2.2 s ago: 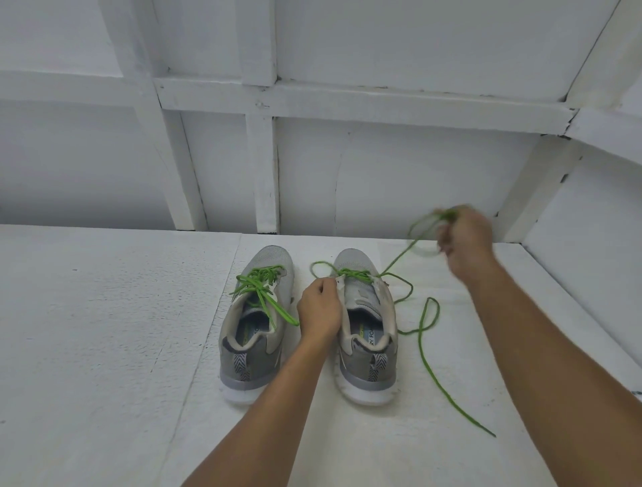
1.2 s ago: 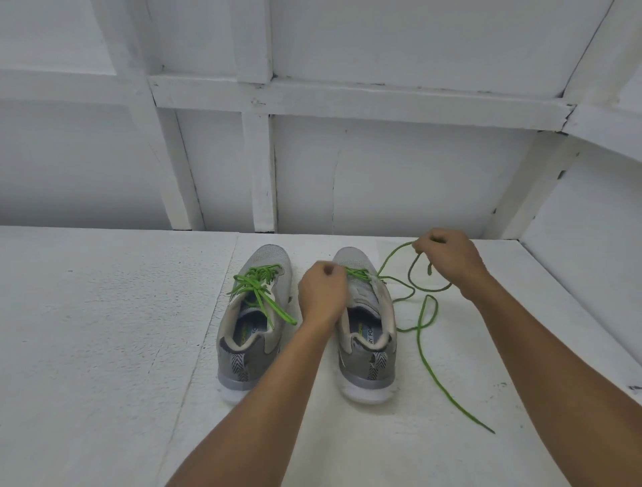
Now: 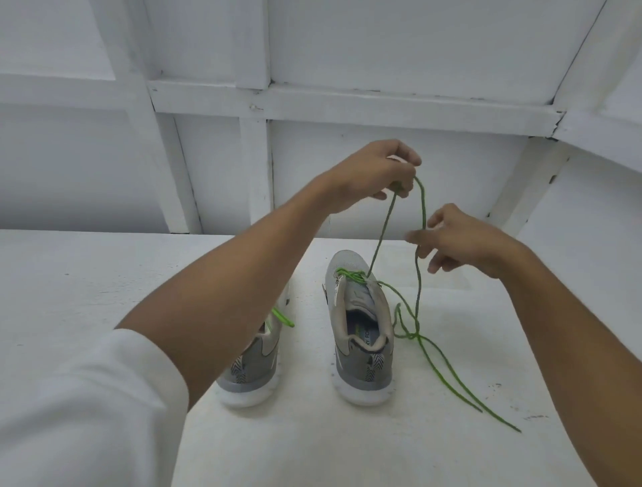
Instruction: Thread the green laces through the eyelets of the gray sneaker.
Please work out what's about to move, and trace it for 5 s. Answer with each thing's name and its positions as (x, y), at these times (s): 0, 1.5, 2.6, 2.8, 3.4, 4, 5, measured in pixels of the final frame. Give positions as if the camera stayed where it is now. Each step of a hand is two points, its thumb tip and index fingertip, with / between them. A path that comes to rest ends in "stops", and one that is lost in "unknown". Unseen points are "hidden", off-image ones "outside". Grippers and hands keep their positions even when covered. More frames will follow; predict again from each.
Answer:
green shoelace: (417, 281) (449, 304) (398, 317) (397, 317) (402, 325) (398, 326) (368, 280)
left hand: (411, 177)/(418, 167) (315, 249)/(311, 251) (348, 275)/(337, 278) (335, 274)/(334, 278) (324, 287)/(327, 286) (327, 282)/(330, 282) (322, 275)/(319, 282)
right hand: (402, 232)/(419, 231) (420, 231)/(416, 239) (362, 256)/(361, 262) (357, 266)/(353, 269) (346, 278)/(343, 279) (343, 278)/(340, 280) (377, 302)/(385, 308)

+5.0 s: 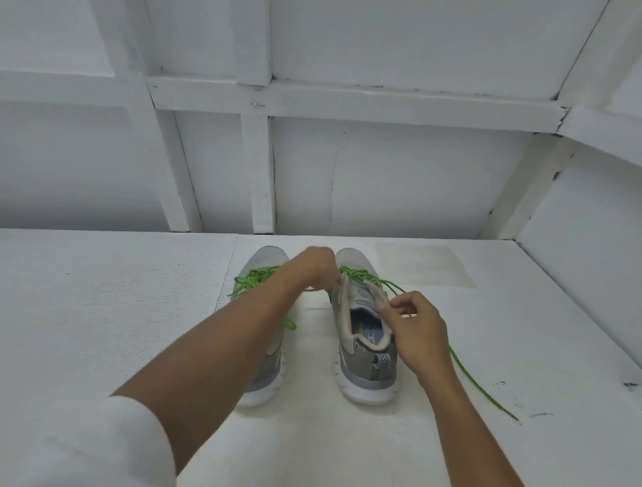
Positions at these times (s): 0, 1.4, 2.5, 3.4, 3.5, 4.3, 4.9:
green shoelace: (371, 278) (384, 283) (391, 296) (351, 272) (351, 272) (363, 278) (412, 341)
left hand: (325, 273)/(322, 281) (330, 271)/(328, 266) (327, 274)/(327, 269) (335, 217)/(333, 225) (351, 205)/(347, 218) (364, 269)/(366, 269) (364, 275)/(368, 273)
right hand: (381, 300)/(389, 306) (426, 296)/(428, 294) (402, 306)/(412, 314) (369, 276)/(382, 297) (369, 276)/(381, 296) (385, 284)/(384, 295) (390, 291)/(385, 296)

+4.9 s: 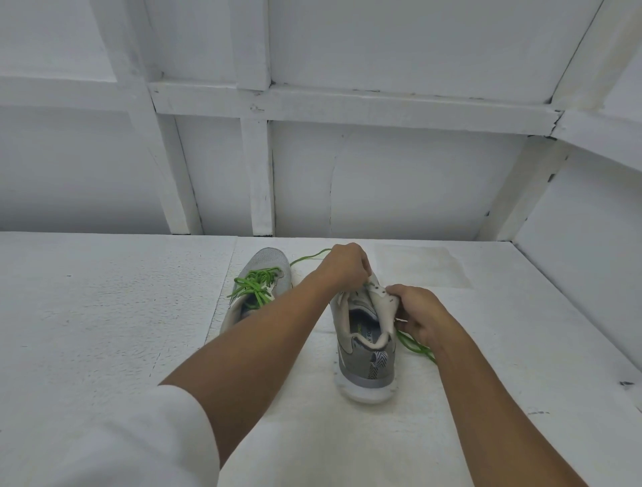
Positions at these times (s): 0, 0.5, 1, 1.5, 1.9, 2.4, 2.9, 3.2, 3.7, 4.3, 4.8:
green shoelace: (409, 341) (410, 342) (412, 340) (404, 325) (403, 326) (401, 319) (410, 326) (418, 330) (414, 299) (394, 281) (442, 302)
left hand: (362, 276)/(366, 274) (362, 277)/(369, 277) (371, 277)/(368, 269) (348, 275)/(342, 282) (337, 276)/(339, 277) (335, 276)/(337, 277) (363, 262)/(367, 249) (379, 277)/(380, 276) (397, 208)/(400, 206) (423, 190)/(438, 174) (431, 314)/(437, 279)
right hand: (387, 291)/(383, 297) (387, 292)/(382, 297) (384, 275)/(375, 290) (417, 242)/(412, 243) (386, 281)/(380, 272) (414, 226)/(411, 229) (386, 285)/(389, 285) (392, 302)/(391, 286) (390, 278)/(400, 263) (400, 231)/(397, 233) (441, 187)/(435, 190)

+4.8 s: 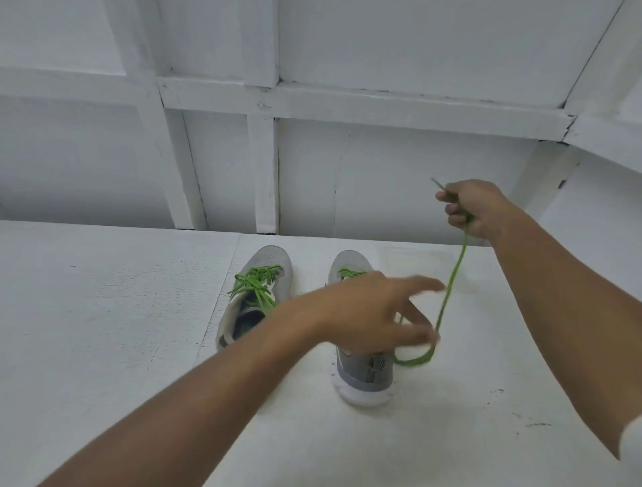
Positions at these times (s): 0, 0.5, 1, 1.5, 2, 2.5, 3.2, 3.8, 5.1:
green shoelace: (444, 306) (408, 308) (399, 324) (401, 333) (400, 332) (354, 276) (365, 278) (364, 277) (352, 278)
gray sneaker: (361, 353) (362, 327) stops
left hand: (432, 318)/(440, 283) (350, 277)/(347, 275) (329, 285)/(339, 281) (323, 290)/(341, 279) (324, 292)/(342, 280) (333, 285)/(343, 282) (325, 286)/(320, 288) (327, 278)/(330, 273) (363, 258)/(369, 257)
right hand: (447, 190)/(442, 193) (369, 234)/(365, 243) (348, 270)/(345, 275) (351, 275)/(345, 279) (349, 278)/(343, 282) (346, 274)/(342, 279) (376, 298)/(390, 298) (379, 301)/(386, 305) (381, 277)/(381, 296)

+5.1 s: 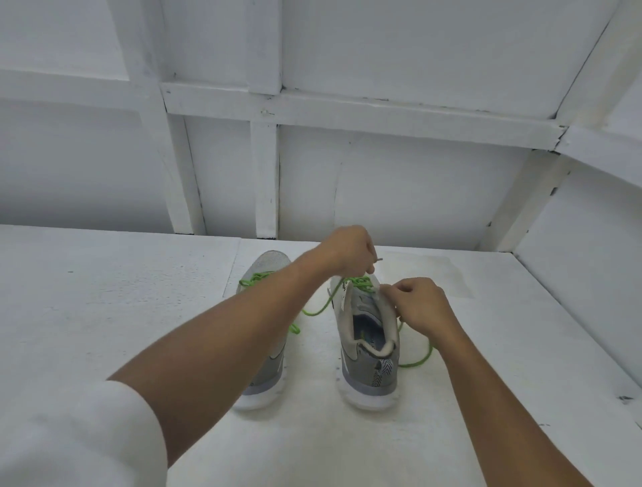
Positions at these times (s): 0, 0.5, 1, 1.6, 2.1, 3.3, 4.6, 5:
green shoelace: (356, 283) (321, 267) (322, 267) (323, 266) (316, 269) (404, 292) (392, 289) (425, 342)
left hand: (366, 263)/(372, 263) (372, 283)/(380, 284) (374, 285)/(380, 286) (375, 287)/(382, 287) (379, 281)/(381, 272) (348, 286)/(347, 281) (442, 192)/(445, 171) (462, 276)/(468, 262)
right hand: (384, 282)/(384, 300) (403, 293)/(393, 292) (405, 295)/(397, 288) (405, 294)/(396, 288) (399, 290)/(382, 300) (439, 239)/(438, 241) (405, 223)/(401, 209) (429, 189)/(419, 198)

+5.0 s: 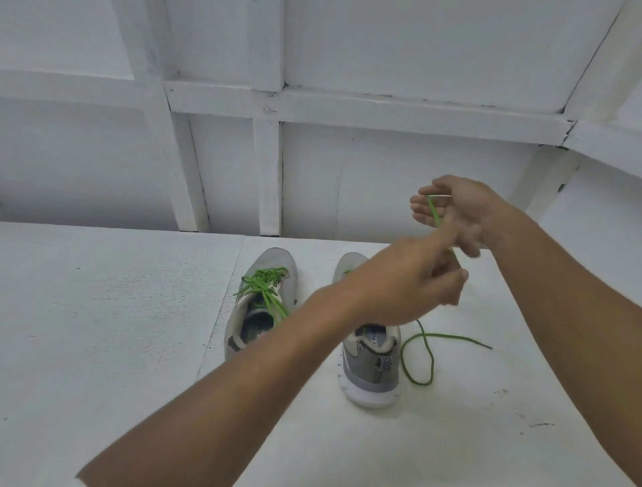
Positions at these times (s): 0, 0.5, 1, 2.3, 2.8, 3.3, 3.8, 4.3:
green shoelace: (426, 339) (458, 324) (408, 323) (361, 283) (354, 279) (356, 279) (352, 277) (349, 277)
left hand: (462, 272)/(469, 258) (422, 304)/(417, 287) (350, 283)/(351, 279) (328, 299)/(346, 303) (332, 285)/(342, 291) (238, 157)/(244, 153) (293, 211)/(293, 211) (290, 186)/(292, 194)
right hand: (432, 185)/(422, 195) (449, 184)/(441, 187) (373, 264)/(360, 264) (358, 286)/(348, 263) (355, 280)/(350, 255) (383, 303)/(410, 278) (381, 308)/(400, 294) (379, 303)/(385, 302)

